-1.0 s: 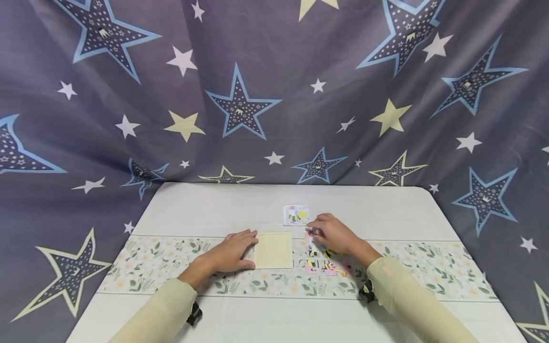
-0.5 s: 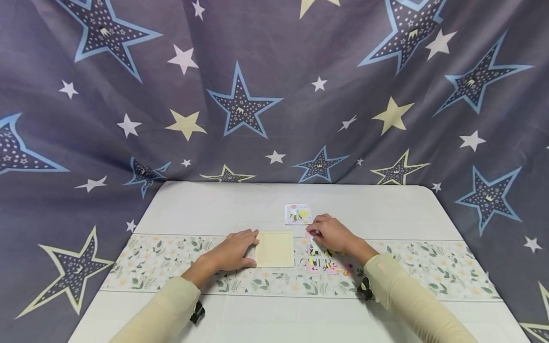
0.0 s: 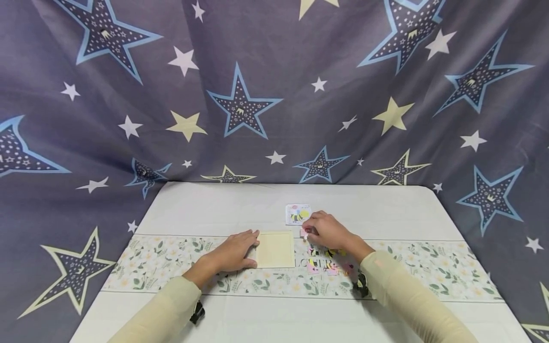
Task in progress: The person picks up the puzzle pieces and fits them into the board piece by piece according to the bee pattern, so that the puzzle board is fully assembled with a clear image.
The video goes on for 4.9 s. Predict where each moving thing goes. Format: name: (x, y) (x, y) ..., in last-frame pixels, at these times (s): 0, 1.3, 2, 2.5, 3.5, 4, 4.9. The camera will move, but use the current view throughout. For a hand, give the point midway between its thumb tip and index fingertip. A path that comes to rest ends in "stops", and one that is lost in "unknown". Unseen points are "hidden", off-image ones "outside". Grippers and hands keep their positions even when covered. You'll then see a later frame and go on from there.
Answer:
pink and white corner puzzle piece: (304, 233) (263, 239) stops
pink and pale blue edge puzzle piece: hidden (324, 235) (324, 235) (324, 235) (323, 234) (323, 234) (310, 237)
right hand: (299, 230) (259, 239) (258, 240) (265, 231) (306, 229) (315, 234) (304, 235)

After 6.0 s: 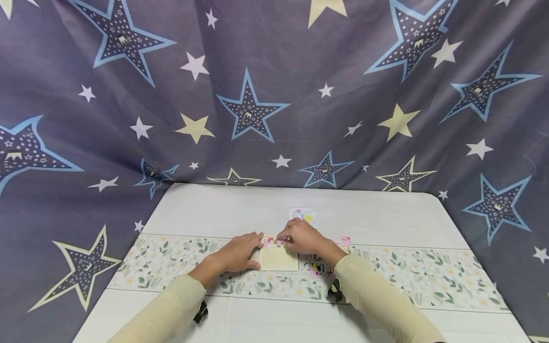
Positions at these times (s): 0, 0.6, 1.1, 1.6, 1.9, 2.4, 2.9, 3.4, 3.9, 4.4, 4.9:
bright pink corner puzzle piece: (346, 240) (346, 240) (346, 240) (346, 240) (346, 240) (345, 239) (345, 238) (346, 239) (337, 240) (314, 240) (299, 240)
right hand: (276, 239) (273, 241) (272, 241) (283, 233) (293, 232) (316, 233) (333, 238) (335, 240) (329, 237) (306, 237) (290, 239)

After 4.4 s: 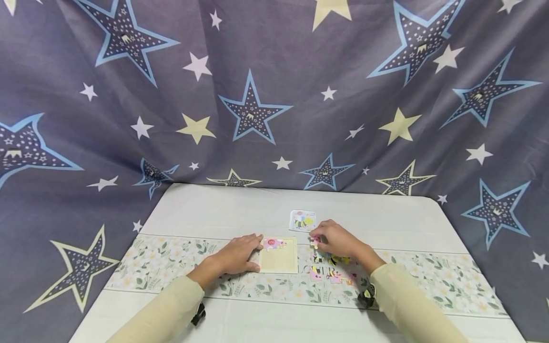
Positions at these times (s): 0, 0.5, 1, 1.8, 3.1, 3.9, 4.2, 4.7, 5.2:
bright pink corner puzzle piece: (314, 242) (299, 242) (289, 244) stops
bee tail puzzle piece: (317, 258) hidden hidden hidden (317, 255) (315, 255) (310, 255) (294, 255) (277, 253)
right hand: (306, 239) (290, 241) (281, 243) (280, 244) (306, 253) (307, 255) (302, 253) (287, 253) (271, 252)

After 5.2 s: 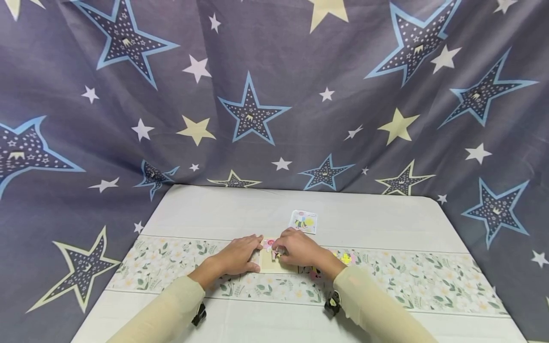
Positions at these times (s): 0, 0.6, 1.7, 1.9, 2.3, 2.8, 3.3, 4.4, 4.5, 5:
right hand: (271, 252) (262, 254) (264, 250) (270, 247) (281, 246) (299, 245) (314, 248) (324, 256) stops

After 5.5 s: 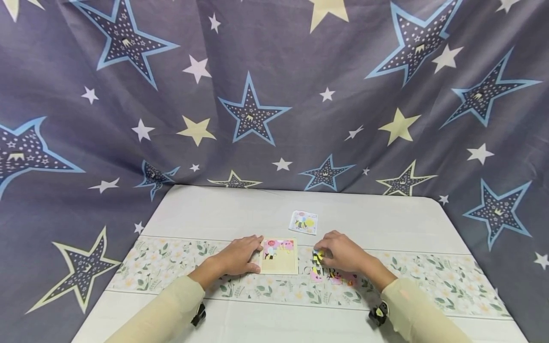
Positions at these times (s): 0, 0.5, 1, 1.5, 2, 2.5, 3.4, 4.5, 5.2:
striped bee body puzzle piece: (318, 256) (303, 257) (287, 256) (280, 256) stops
right hand: (312, 254) (295, 254) (280, 253) (275, 254) (273, 253) (273, 254) (286, 249) (329, 247) (340, 258)

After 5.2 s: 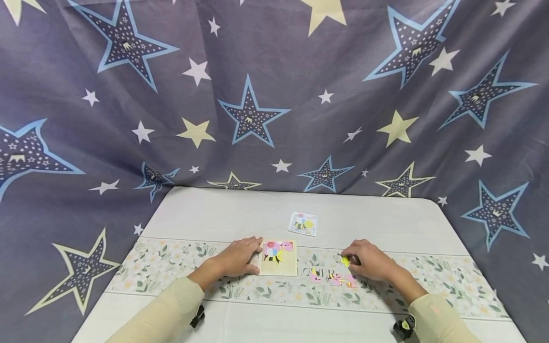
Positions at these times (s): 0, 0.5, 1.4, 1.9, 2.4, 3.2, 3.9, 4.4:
yellow bee head puzzle piece: (347, 260) (346, 262) (318, 257) (297, 256) (286, 256) stops
right hand: (339, 259) (339, 260) (310, 256) (290, 253) (280, 255) stops

